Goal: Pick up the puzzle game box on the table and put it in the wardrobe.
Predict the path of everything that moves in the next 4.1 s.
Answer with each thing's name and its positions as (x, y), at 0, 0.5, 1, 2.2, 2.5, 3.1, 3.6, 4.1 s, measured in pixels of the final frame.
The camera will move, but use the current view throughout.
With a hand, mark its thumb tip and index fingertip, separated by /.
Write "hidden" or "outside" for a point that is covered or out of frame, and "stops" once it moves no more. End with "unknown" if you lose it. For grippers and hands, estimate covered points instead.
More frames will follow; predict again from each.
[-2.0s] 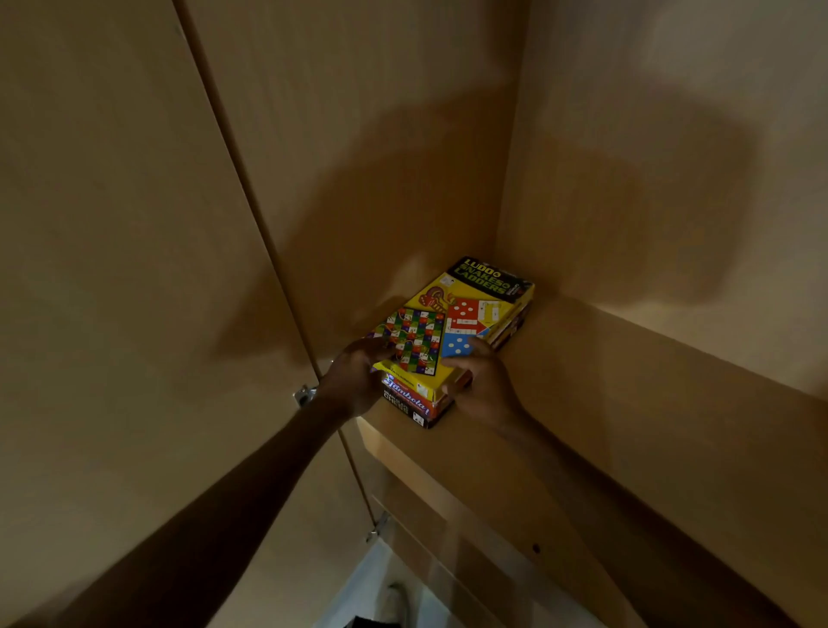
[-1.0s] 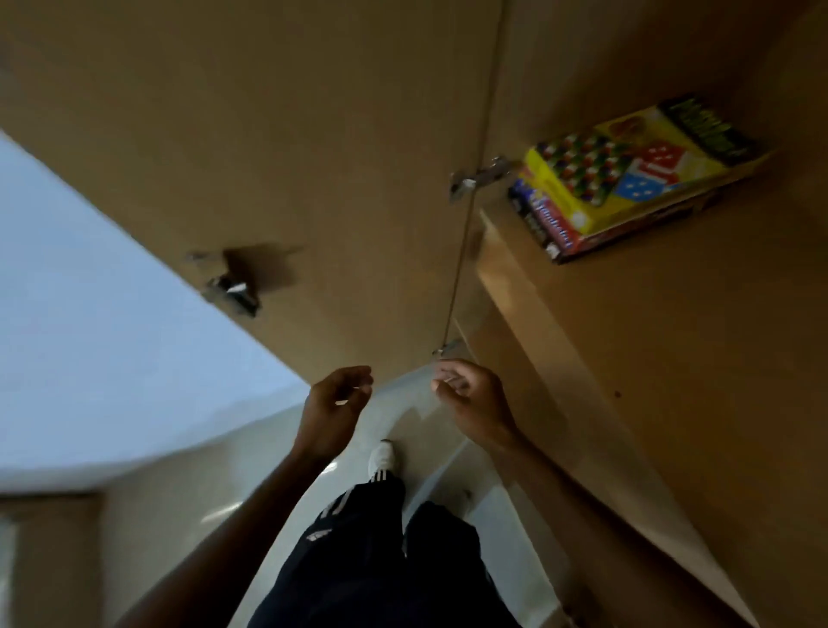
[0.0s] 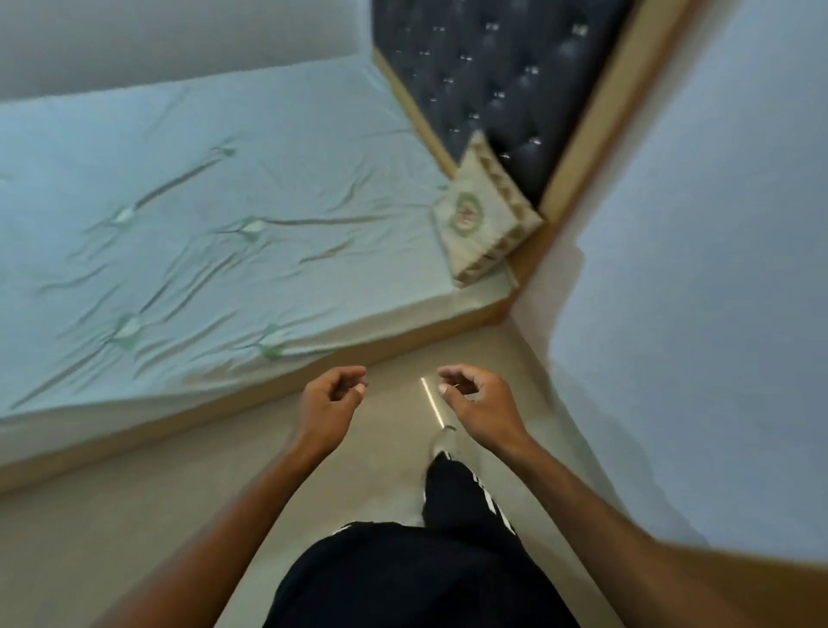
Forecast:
left hand: (362, 390)/(366, 376) (72, 405)/(67, 391) outside outside outside outside outside outside
right hand: (442, 389)/(438, 377) (149, 351)/(142, 348) outside outside outside outside outside outside

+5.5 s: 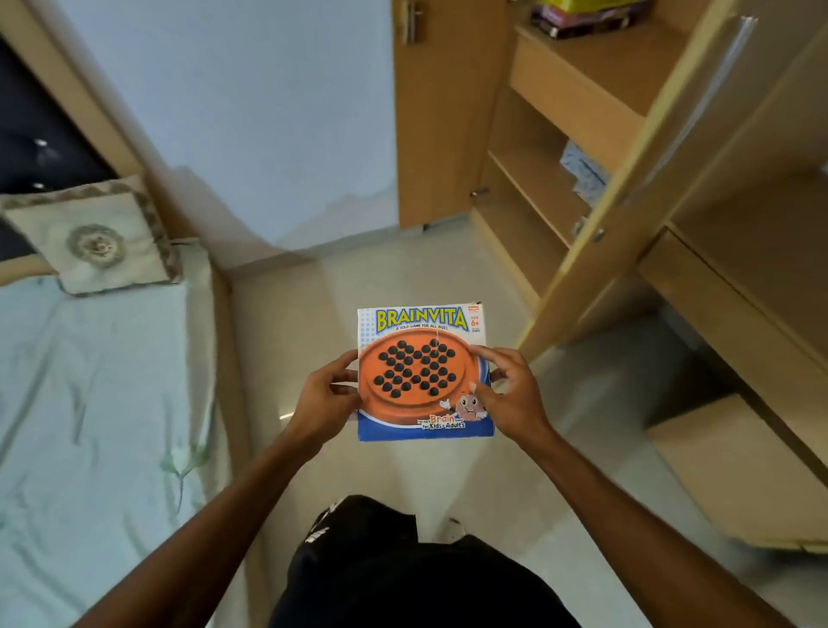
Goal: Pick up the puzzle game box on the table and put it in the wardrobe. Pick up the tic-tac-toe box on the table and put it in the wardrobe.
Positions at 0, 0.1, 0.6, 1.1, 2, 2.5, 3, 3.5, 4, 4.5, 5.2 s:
Brainvita puzzle game box: (423, 370) (401, 341) (357, 227) (433, 149) (581, 32) (597, 11) (592, 5) (590, 4) (590, 4) hidden hidden
left hand: (363, 393)/(366, 349) (345, 360)/(342, 317) (304, 214)/(302, 180) (395, 120)/(399, 98) outside outside outside (542, 1)/outside (433, 59)/(431, 53) (307, 137)/(300, 131) (204, 330)/(192, 338)
right hand: (464, 384)/(476, 348) (439, 345)/(448, 312) (377, 210)/(385, 189) (454, 122)/(462, 111) (599, 9)/outside outside outside (580, 9)/(578, 3) (464, 53)/(459, 53) (329, 111)/(323, 112) (166, 289)/(156, 299)

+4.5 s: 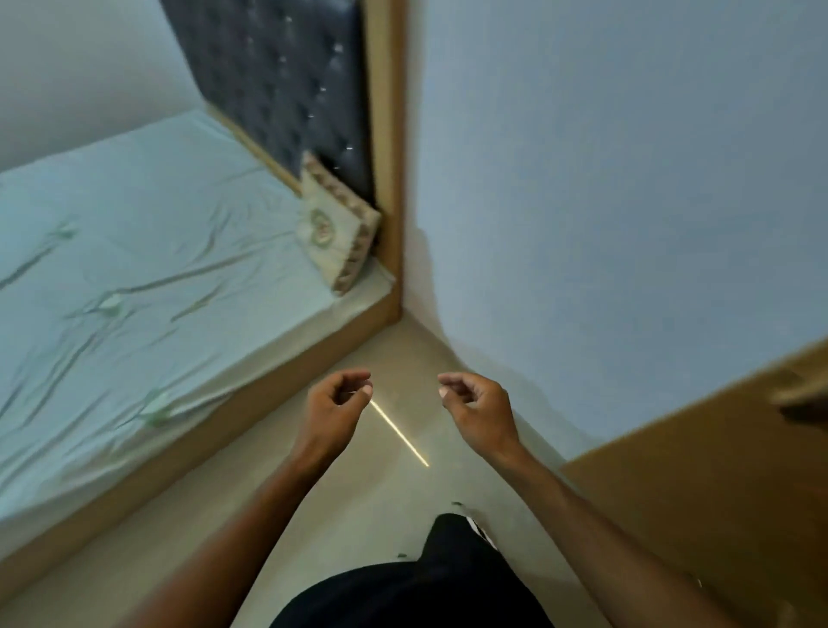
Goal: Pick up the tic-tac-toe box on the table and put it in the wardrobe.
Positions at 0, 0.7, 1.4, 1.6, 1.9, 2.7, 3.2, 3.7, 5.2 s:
left hand: (369, 392)/(370, 377) outside outside outside unknown
right hand: (443, 391)/(438, 382) (56, 385)/(45, 384) outside outside outside unknown

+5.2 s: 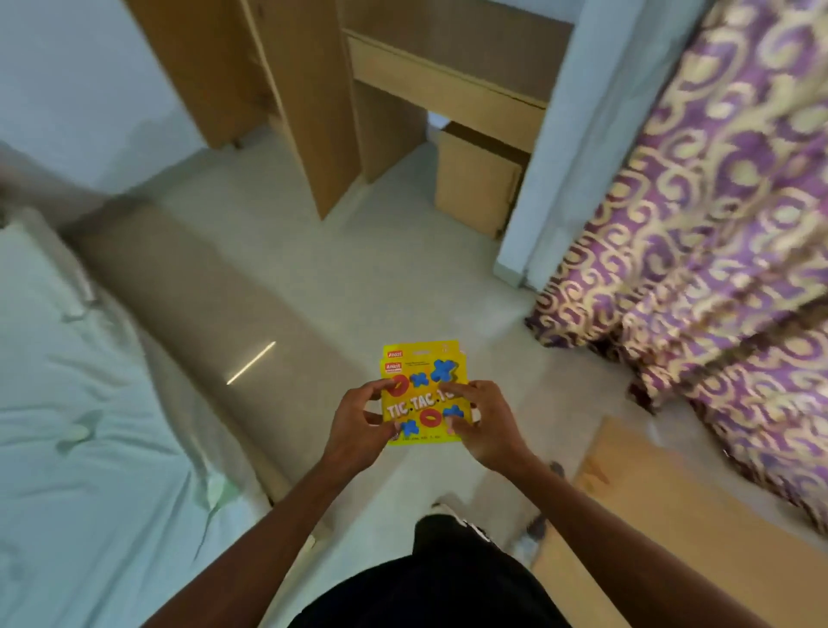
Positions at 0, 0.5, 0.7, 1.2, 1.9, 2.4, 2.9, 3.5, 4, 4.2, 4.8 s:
small yellow tic-tac-toe box: (424, 394) (299, 274) (245, 241) (136, 170) (123, 63) (156, 1) outside outside outside stops
left hand: (401, 431)/(402, 382) (281, 299)/(265, 261) (229, 263)/(208, 228) (113, 180)/(101, 160) (104, 64)/(94, 47) (134, 1)/outside outside outside outside outside outside
right hand: (450, 423)/(443, 390) (317, 281)/(307, 259) (260, 241)/(250, 224) (147, 166)/(130, 144) (134, 58)/(124, 44) outside outside outside outside outside outside

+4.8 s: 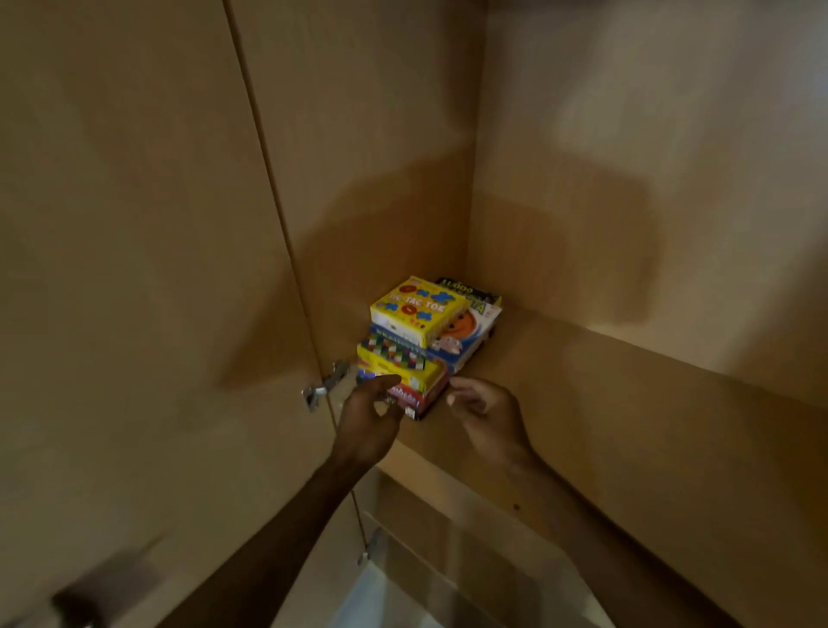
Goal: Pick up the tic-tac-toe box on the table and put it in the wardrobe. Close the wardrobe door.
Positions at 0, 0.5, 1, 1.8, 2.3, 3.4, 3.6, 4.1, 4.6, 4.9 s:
left hand: (399, 405)/(398, 382) outside/(379, 623) outside unknown
right hand: (448, 398)/(446, 382) outside/(453, 620) outside unknown

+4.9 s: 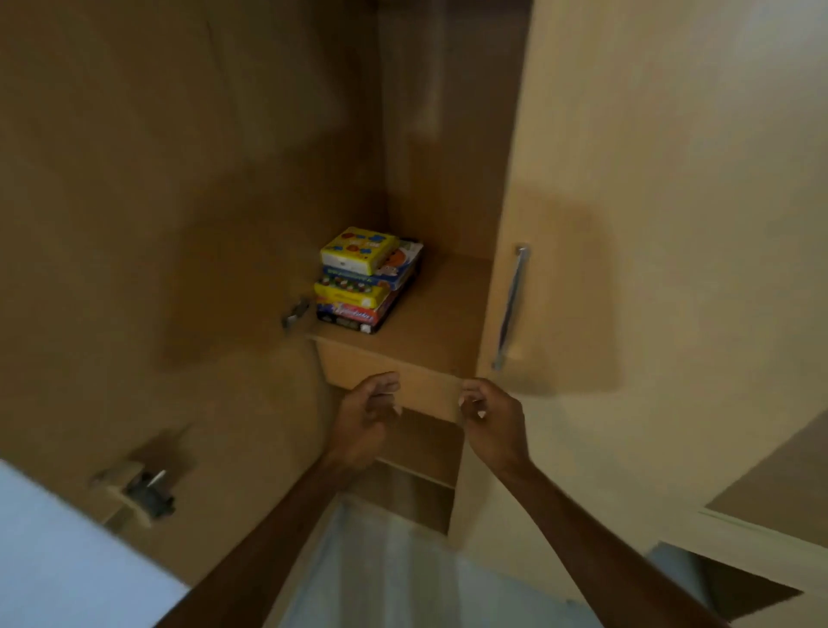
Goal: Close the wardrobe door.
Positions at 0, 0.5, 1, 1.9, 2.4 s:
wooden wardrobe door with latch and poster: (142, 272) (142, 272) (161, 272) (349, 251) (368, 215)
left hand: (386, 407)/(398, 390) (49, 517)/(40, 494) outside (352, 391)/(356, 390) (445, 323)/(443, 326)
right hand: (465, 401)/(458, 385) (187, 449)/(182, 433) (93, 474)/(94, 452) (378, 422)/(419, 388) (462, 338)/(528, 302)

